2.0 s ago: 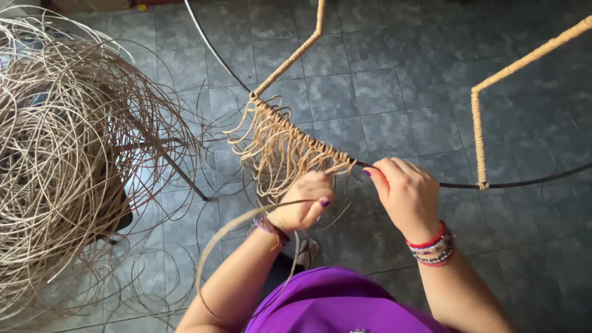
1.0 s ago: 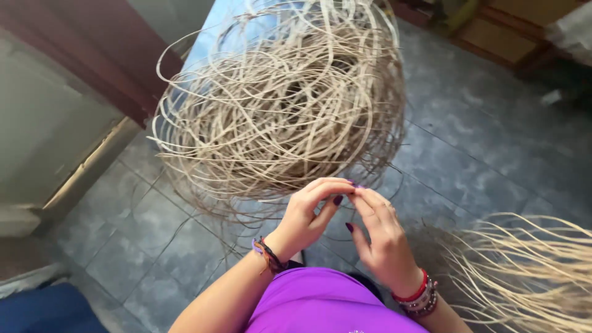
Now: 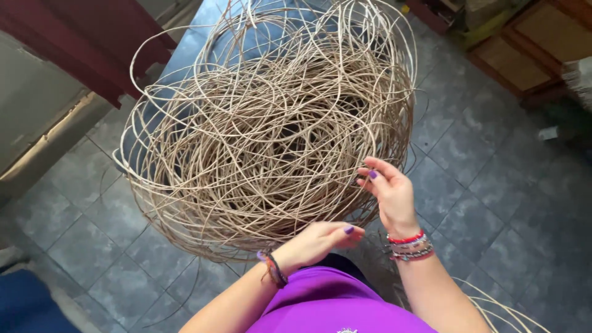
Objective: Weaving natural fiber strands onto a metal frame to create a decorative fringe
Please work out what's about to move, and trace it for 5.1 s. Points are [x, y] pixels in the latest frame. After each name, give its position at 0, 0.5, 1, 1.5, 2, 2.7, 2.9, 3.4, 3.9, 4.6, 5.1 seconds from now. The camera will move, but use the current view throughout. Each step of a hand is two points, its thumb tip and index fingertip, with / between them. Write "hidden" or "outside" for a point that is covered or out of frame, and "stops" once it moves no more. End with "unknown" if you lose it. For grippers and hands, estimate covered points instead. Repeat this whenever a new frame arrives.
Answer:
tan fiber strand: [372, 153] [377, 180] [363, 217] [383, 183] [390, 231] outside outside outside outside outside outside
left hand: [352, 230]/[366, 234] [329, 125]/[340, 122] [358, 232]/[358, 234] [331, 194]/[345, 190] [396, 273]/[396, 272] outside outside outside outside outside outside
right hand: [371, 172]/[368, 159] [406, 206]/[399, 200] [391, 196]/[366, 178] [407, 235]/[380, 233] [385, 317]/[423, 268] outside outside outside outside outside outside

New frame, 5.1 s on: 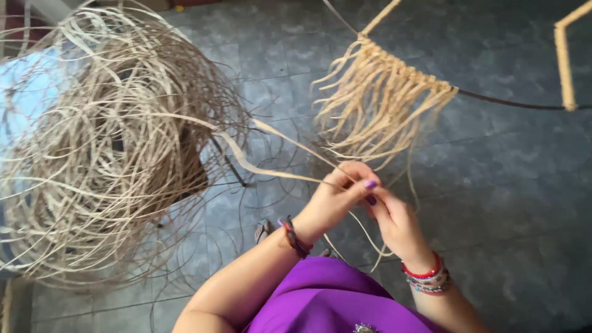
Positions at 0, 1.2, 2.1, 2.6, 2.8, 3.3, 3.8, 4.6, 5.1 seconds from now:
tan fiber strand: [301, 178] [212, 121] [350, 187] [439, 215] [463, 231] [461, 212] [452, 214] [428, 188] [434, 191]
left hand: [373, 183]/[376, 181] [228, 124]/[240, 137] [348, 169]/[366, 182] [439, 192]/[456, 201] [469, 215]/[464, 224] [396, 192]/[406, 191] [431, 214]/[421, 211] [352, 183]/[353, 180] [378, 183]/[378, 183]
right hand: [374, 198]/[365, 196] [278, 144]/[269, 154] [354, 201]/[342, 198] [444, 234]/[425, 229] [466, 246]/[456, 243] [520, 252]/[505, 246] [479, 219]/[472, 218] [507, 212]/[498, 218] [498, 211]/[490, 219]

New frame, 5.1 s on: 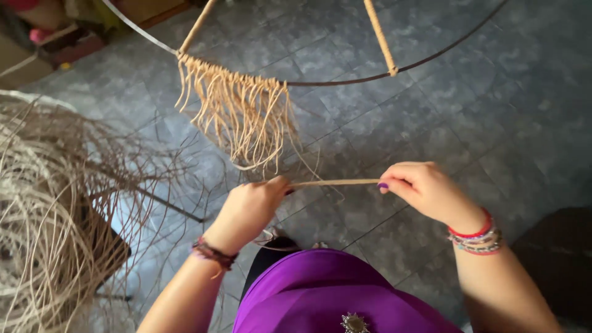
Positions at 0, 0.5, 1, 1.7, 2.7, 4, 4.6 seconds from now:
tan fiber strand: [333, 182] [335, 167] [327, 139] [339, 131] [346, 118] [393, 25] [372, 108]
left hand: [283, 193]/[284, 191] [308, 170]/[309, 172] [292, 133]/[302, 125] [311, 136]/[313, 125] [354, 142]/[351, 160] [351, 120]/[349, 111] [328, 123]/[321, 104]
right hand: [389, 181]/[385, 191] [360, 169]/[356, 177] [357, 141]/[350, 159] [373, 130]/[373, 137] [355, 128]/[343, 126] [365, 111]/[358, 113] [360, 101]/[353, 107]

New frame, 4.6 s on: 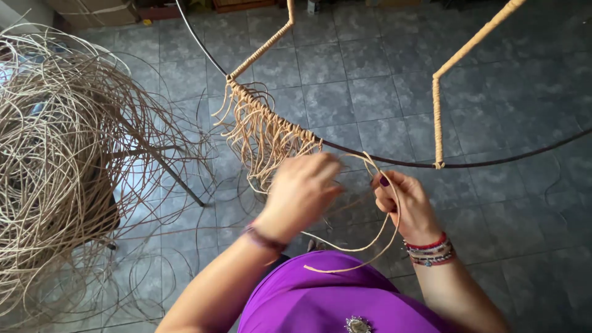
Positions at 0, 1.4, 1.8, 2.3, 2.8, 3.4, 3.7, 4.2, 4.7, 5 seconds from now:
round metal frame with fiber fringe: [331, 145] [331, 145] [331, 145] [331, 145] [331, 145] [331, 145] [331, 145] [335, 184] [334, 177] [335, 167]
tan fiber strand: [388, 194] [381, 197] [378, 199] [352, 196] [342, 186] [352, 181] [352, 177] [312, 195] [305, 190] [308, 177]
left hand: [338, 190]/[337, 171] [360, 166]/[370, 156] [337, 196]/[338, 184] [344, 141]/[346, 174] [322, 103]/[315, 130] [327, 100]/[323, 126] [319, 133]/[329, 163] [284, 198]/[286, 224] [281, 211]/[281, 235] [313, 214]/[312, 221]
right hand: [381, 180]/[371, 182] [402, 184]/[393, 187] [384, 196]/[377, 197] [369, 203]/[365, 200] [355, 224]/[347, 220] [361, 227]/[354, 225] [363, 227]/[351, 224] [341, 192]/[347, 189] [341, 184]/[352, 188] [348, 176]/[357, 179]

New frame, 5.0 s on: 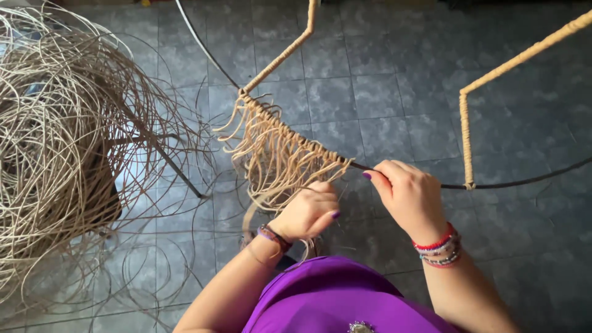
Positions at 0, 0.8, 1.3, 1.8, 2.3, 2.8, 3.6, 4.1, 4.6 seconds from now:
round metal frame with fiber fringe: [359, 166] [337, 146] stops
tan fiber strand: [328, 176] [358, 187] [358, 187] [358, 187] [358, 187] [358, 187] hidden hidden hidden
thin brown fiber scrap: hidden hidden hidden [178, 227] [169, 230] [260, 248] hidden hidden hidden
tan fiber strand: hidden hidden hidden hidden hidden hidden hidden [52, 160] outside
left hand: [334, 214]/[330, 220] [215, 222]/[224, 206] [67, 256]/[74, 234] [167, 238]/[174, 228] [205, 250]/[215, 243] [222, 236]/[229, 225] [50, 207]/[48, 188] [44, 184]/[47, 172] outside
right hand: [369, 176]/[378, 180] [270, 198]/[255, 186] [147, 196]/[132, 188] [192, 179]/[179, 172] [228, 266]/[223, 231] [301, 271]/[296, 257] [57, 212]/[39, 184] [63, 181]/[63, 158] outside

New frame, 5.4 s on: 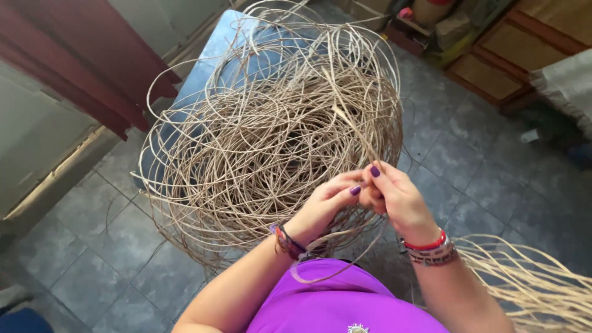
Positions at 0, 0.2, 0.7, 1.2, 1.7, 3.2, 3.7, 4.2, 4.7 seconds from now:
tan fiber strand: [370, 157] [372, 181] [409, 206] [450, 303] outside outside outside outside outside
left hand: [357, 191]/[363, 200] [366, 162]/[382, 146] [364, 137]/[382, 149] [449, 243]/[445, 268] outside outside outside outside outside
right hand: [374, 167]/[365, 182] [379, 199]/[369, 207] [440, 253]/[423, 256] outside outside outside outside outside outside

